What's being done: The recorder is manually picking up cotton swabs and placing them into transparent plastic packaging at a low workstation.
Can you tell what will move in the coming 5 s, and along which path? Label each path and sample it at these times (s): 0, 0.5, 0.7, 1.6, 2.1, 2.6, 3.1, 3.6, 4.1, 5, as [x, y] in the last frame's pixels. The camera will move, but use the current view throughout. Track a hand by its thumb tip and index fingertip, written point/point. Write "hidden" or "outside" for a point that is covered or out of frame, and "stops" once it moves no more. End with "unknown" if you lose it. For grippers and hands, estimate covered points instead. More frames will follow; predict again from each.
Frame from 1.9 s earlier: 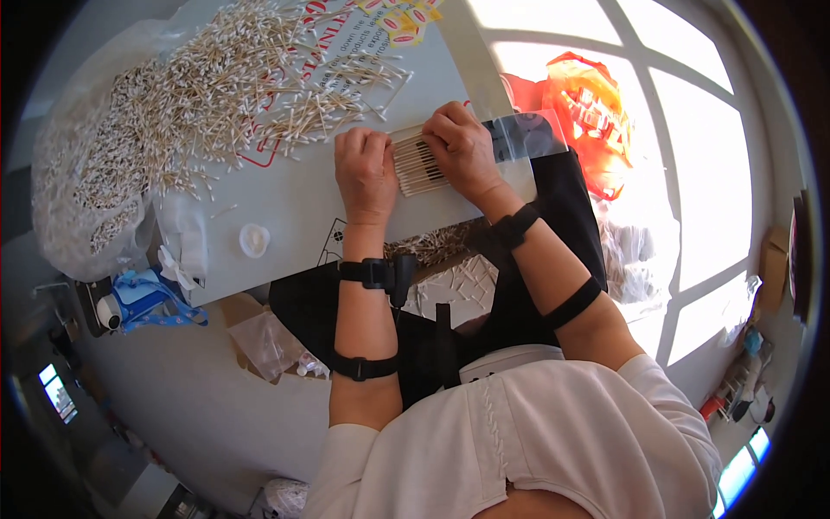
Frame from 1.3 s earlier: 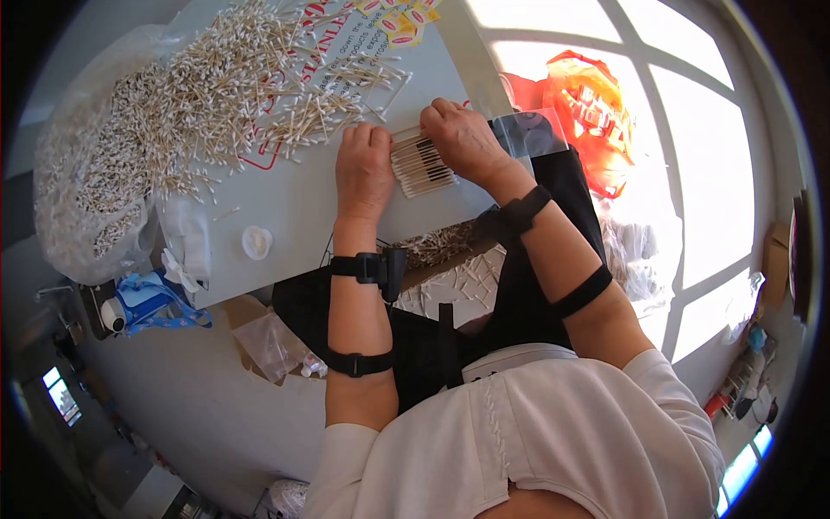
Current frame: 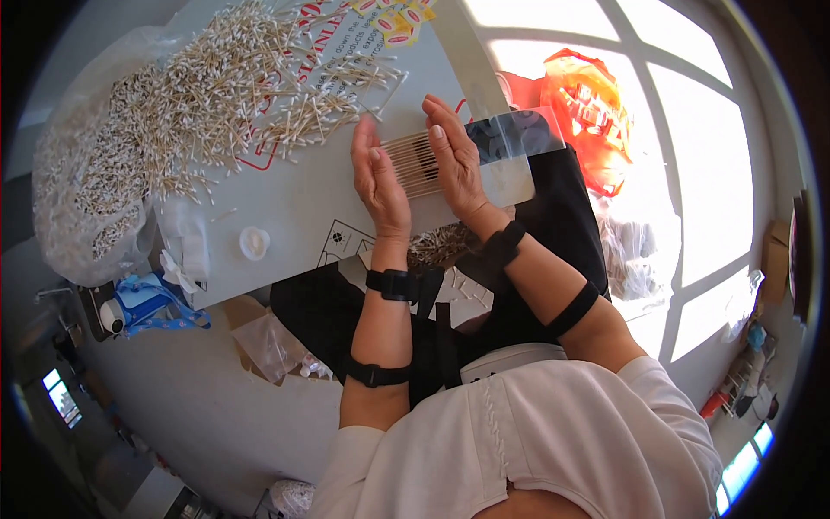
left hand: [373, 147]/[365, 119] [427, 193]/[407, 149] [437, 205]/[414, 158] [396, 181]/[396, 172] [394, 178]/[394, 170] [396, 176]/[394, 172] [390, 175]/[394, 172] [391, 182]/[393, 165] [364, 143]/[347, 118] [351, 166]/[338, 139]
right hand: [435, 128]/[427, 102] [449, 156]/[448, 147] [444, 169]/[445, 163] [442, 160]/[445, 159] [441, 160]/[444, 160] [442, 160]/[444, 162] [442, 162]/[444, 163] [445, 155]/[445, 145] [428, 125]/[421, 101] [452, 118]/[444, 99]

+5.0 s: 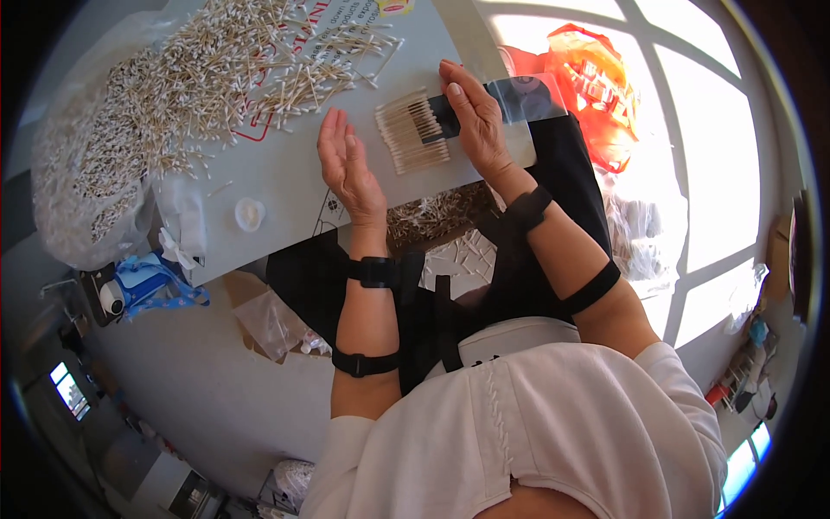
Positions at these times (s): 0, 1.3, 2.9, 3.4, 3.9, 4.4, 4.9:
left hand: [344, 133]/[332, 108] [445, 179]/[413, 122] unknown
right hand: [448, 84]/[440, 66] [459, 154]/[451, 144] [448, 149]/[445, 140] [445, 143]/[441, 127] [445, 141]/[441, 129] [439, 131]/[435, 122] [433, 117]/[429, 107]

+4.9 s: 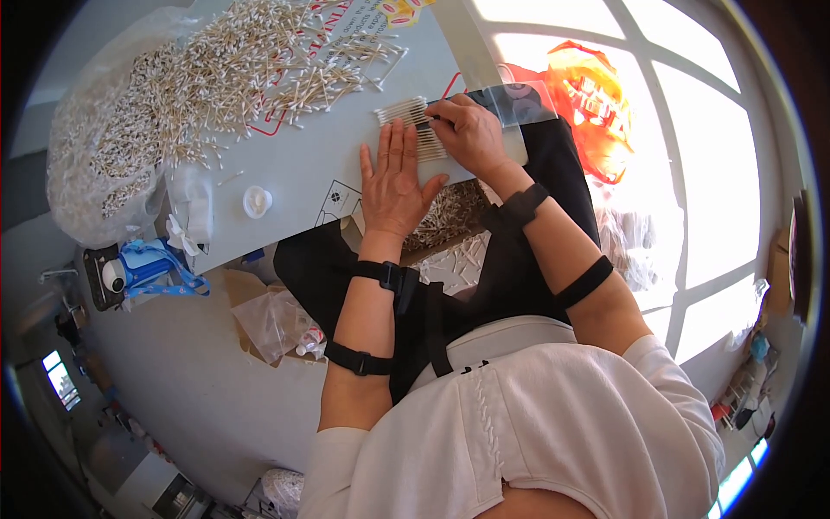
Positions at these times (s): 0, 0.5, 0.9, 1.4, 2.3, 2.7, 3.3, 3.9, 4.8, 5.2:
right hand: [433, 121]/[430, 112] [425, 112]/[423, 105] [418, 96]/[412, 85] [444, 156]/[431, 122] [438, 142]/[438, 123] [438, 141]/[441, 123] [440, 140]/[443, 125] [437, 141]/[443, 131] [436, 154]/[436, 147] [438, 155]/[441, 150]

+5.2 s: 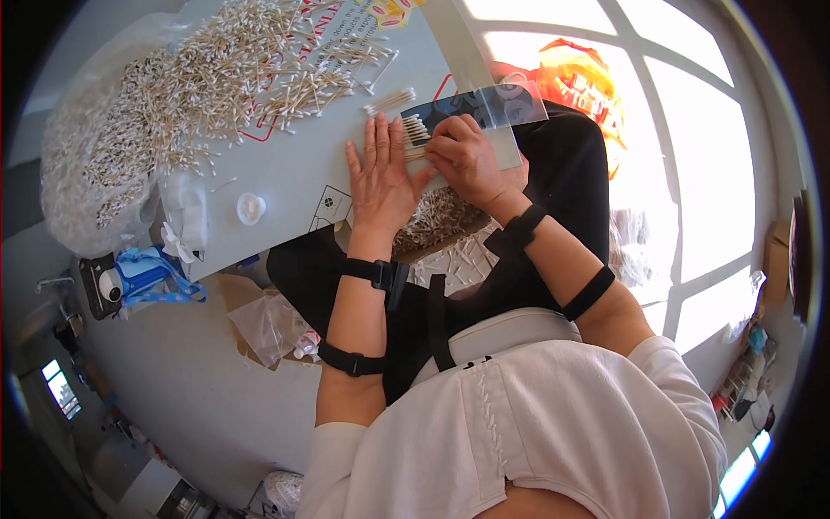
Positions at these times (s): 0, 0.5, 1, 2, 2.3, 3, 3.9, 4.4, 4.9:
row of cotton swabs: [409, 138] [410, 138] [410, 136] [406, 140] [423, 133] [449, 118] [450, 116] hidden hidden
clear plastic bag: [511, 104] [511, 104] [511, 104] [511, 104] [511, 104] [520, 94] [514, 97] [524, 92] [511, 89]
right hand: [430, 157]/[433, 153] [437, 153]/[441, 150] [435, 146]/[441, 146] [436, 109]/[425, 93] [449, 102]/[432, 90] [482, 132]/[477, 119] [474, 147]/[478, 140] [473, 133]/[462, 90] [489, 110]/[491, 104]

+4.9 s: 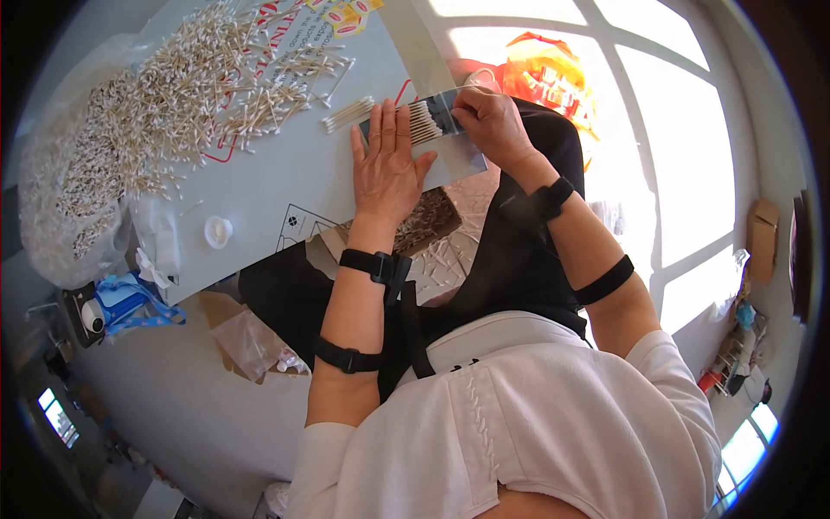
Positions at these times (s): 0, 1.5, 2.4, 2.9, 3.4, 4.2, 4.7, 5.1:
row of cotton swabs: hidden [423, 118] [430, 117] [432, 116] [436, 117] [444, 115] [439, 126] [443, 127]
dark flat strip: [438, 112] [436, 112] [435, 118] [431, 117] [425, 124] [426, 124] [418, 136] [418, 138]
clear plastic bag: [475, 91] [452, 101] [480, 91] [468, 107] [458, 109] [462, 108] [457, 119] [459, 119]
right hand: [452, 114]/[454, 107] [444, 113]/[453, 113] [439, 113]/[452, 112] [503, 85]/[496, 95] [458, 99]/[450, 105] [465, 100]/[454, 107] [474, 109]/[461, 119] [484, 104]/[469, 121]

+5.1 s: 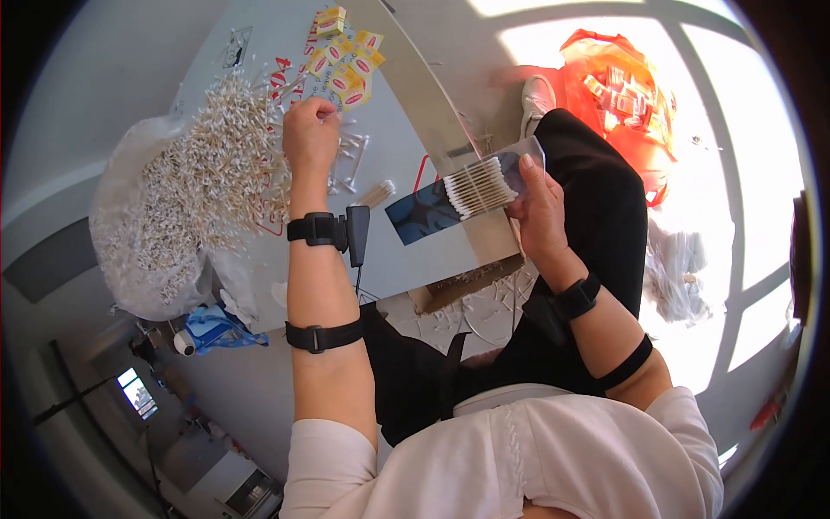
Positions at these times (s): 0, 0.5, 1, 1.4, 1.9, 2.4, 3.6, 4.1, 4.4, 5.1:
dark flat strip: [458, 199] [456, 199] [453, 194] [459, 191] [458, 192] [475, 186] [452, 190] stops
yellow paper label: [355, 93] [349, 94] [340, 120] [439, 200] [440, 198] [462, 198] [468, 188] stops
left hand: [334, 116]/[330, 111] [349, 105]/[336, 109] [333, 126]/[330, 127] [426, 190]/[424, 199] [429, 185]/[429, 195] [446, 187]/[440, 195] [453, 205]/[416, 176] [491, 214]/[424, 178] [488, 222]/[420, 186] [490, 216]/[425, 180]
right hand: [525, 156]/[511, 176] [519, 159]/[506, 179] [508, 159]/[502, 171] [496, 162]/[489, 164] [494, 162]/[487, 165] [494, 161]/[488, 163] [493, 163]/[487, 165] [496, 162]/[490, 163] [514, 175]/[517, 187] [506, 176]/[517, 191]

